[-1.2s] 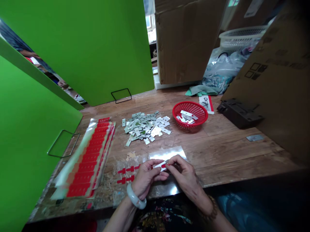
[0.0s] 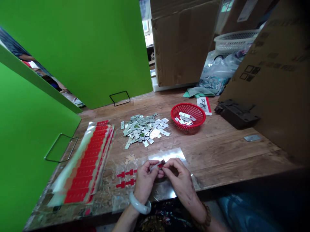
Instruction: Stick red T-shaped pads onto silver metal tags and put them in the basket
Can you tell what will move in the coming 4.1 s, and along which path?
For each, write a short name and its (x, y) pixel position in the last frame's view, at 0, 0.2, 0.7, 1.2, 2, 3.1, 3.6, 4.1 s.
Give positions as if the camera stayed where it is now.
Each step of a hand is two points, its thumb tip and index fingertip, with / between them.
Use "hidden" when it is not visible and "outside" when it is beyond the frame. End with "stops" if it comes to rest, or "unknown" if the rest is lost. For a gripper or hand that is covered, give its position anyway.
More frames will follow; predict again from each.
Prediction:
silver metal tag: (157, 166) (157, 166) (156, 167) (156, 167) (155, 168) (156, 171) (151, 174) hidden
red T-shaped pad: (161, 166) (161, 166) (162, 166) (161, 166) (160, 167) (163, 169) (156, 174) hidden
clear backing sheet with red pads: (150, 177) (150, 177) (150, 177) (150, 177) (150, 177) (150, 177) (150, 177) (143, 175)
left hand: (162, 165)/(159, 162) (162, 166)/(159, 163) (162, 168)/(159, 164) (162, 169)/(160, 165) (161, 169)/(159, 165) (160, 170)/(159, 166) (156, 171)/(157, 168) (146, 182)/(150, 172)
right hand: (165, 167)/(165, 171) (166, 165)/(165, 168) (166, 164)/(165, 166) (167, 165)/(164, 167) (165, 165)/(163, 167) (164, 161)/(165, 171) (158, 169)/(161, 173) (174, 133)/(176, 133)

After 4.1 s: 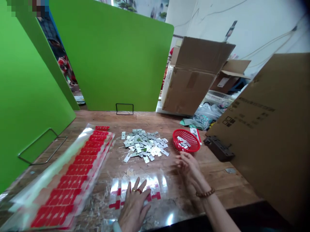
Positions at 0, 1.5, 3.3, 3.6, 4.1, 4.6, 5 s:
clear backing sheet with red pads: (139, 195) (154, 191) (163, 194) (159, 192) stops
left hand: (147, 203)/(152, 191) (134, 150)/(134, 145) (163, 163)/(167, 158) (167, 187)/(169, 176) (167, 191)/(167, 178) (167, 192)/(167, 176) (170, 192)/(168, 175)
right hand: (182, 154)/(181, 154) (179, 179)/(177, 170) (176, 177)/(171, 175) (174, 175)/(172, 177) (175, 176)/(171, 178) (174, 176)/(172, 175) (173, 177)/(173, 179)

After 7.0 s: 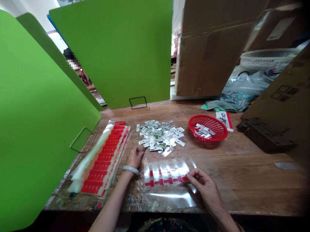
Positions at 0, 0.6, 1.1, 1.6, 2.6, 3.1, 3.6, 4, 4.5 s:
silver metal tag: (141, 149) (154, 169) (170, 182) (174, 183) (174, 182) (173, 181) (172, 177) (170, 180) (170, 180)
red T-shaped pad: (186, 177) (179, 177) (179, 184) (178, 184) (178, 183) (178, 182) stops
left hand: (144, 152)/(141, 153) (158, 168)/(156, 165) (176, 187)/(175, 177) (181, 188)/(180, 178) (181, 187)/(181, 177) (180, 182)/(179, 177) (174, 178)/(175, 173) (176, 180)/(174, 174) (177, 181)/(174, 175)
right hand: (188, 176)/(190, 178) (182, 176)/(186, 177) (184, 183)/(187, 185) (184, 184)/(186, 187) (183, 183)/(186, 186) (182, 182)/(184, 186) (180, 182)/(181, 187) (181, 179)/(182, 184) (181, 180)/(180, 182)

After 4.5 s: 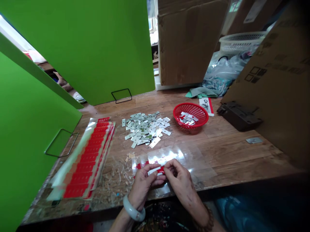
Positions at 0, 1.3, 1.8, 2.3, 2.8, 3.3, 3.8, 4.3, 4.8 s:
silver metal tag: (155, 171) (153, 171) (152, 172) (152, 175) (166, 145) hidden hidden hidden hidden
red T-shaped pad: (161, 170) (159, 170) (159, 171) (157, 174) (173, 147) hidden hidden hidden hidden
left hand: (161, 170)/(160, 165) (159, 170)/(159, 166) (158, 171)/(158, 166) (158, 173)/(158, 169) (151, 165)/(151, 160) (149, 165)/(149, 162) (149, 166)/(150, 163) (147, 163)/(148, 157) (168, 168)/(170, 160)
right hand: (166, 168)/(166, 171) (165, 165)/(165, 165) (166, 161)/(164, 172) (159, 169)/(161, 174) (174, 144)/(177, 147) (165, 143)/(165, 144) (160, 143)/(156, 139) (172, 161)/(169, 160) (178, 164)/(174, 163)

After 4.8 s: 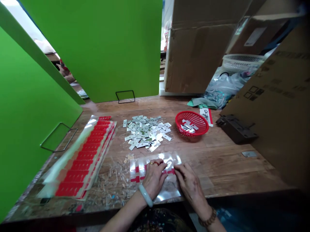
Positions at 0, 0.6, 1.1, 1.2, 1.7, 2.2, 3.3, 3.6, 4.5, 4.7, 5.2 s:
silver metal tag: hidden hidden hidden hidden hidden hidden (128, 139) (150, 169) (157, 179) stops
red T-shaped pad: (171, 171) (172, 171) (171, 172) (172, 172) (170, 172) (173, 176) (171, 178) (163, 176) (163, 181) stops
left hand: (167, 174)/(170, 166) (167, 175)/(170, 164) (169, 177)/(170, 165) (169, 177)/(170, 165) (169, 177)/(170, 165) (167, 176)/(169, 166) (133, 143)/(134, 143) (151, 166)/(151, 166) (163, 185)/(164, 174) stops
right hand: (177, 170)/(173, 169) (176, 173)/(173, 168) (174, 173)/(173, 166) (175, 172)/(174, 163) (174, 172)/(174, 174) (178, 179)/(180, 181) (175, 178)/(178, 180) (169, 173)/(171, 176) (168, 178)/(168, 183) stops

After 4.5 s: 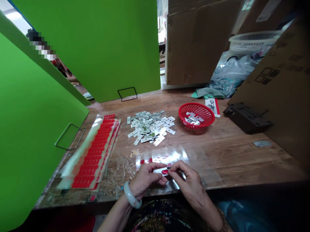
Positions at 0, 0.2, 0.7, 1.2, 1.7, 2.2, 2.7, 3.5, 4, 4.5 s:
left hand: (166, 176)/(168, 167) (167, 177)/(169, 167) (168, 176)/(170, 167) (168, 175)/(169, 166) (168, 174)/(168, 166) (166, 167)/(165, 163) (163, 165)/(164, 162) (165, 168)/(164, 163) stops
right hand: (172, 170)/(172, 174) (172, 170)/(172, 175) (172, 170)/(172, 174) (172, 170)/(172, 174) (171, 170)/(171, 173) (170, 170)/(169, 174) (169, 167)/(168, 171) (170, 165)/(170, 158) (170, 165)/(169, 159) (169, 166)/(168, 160)

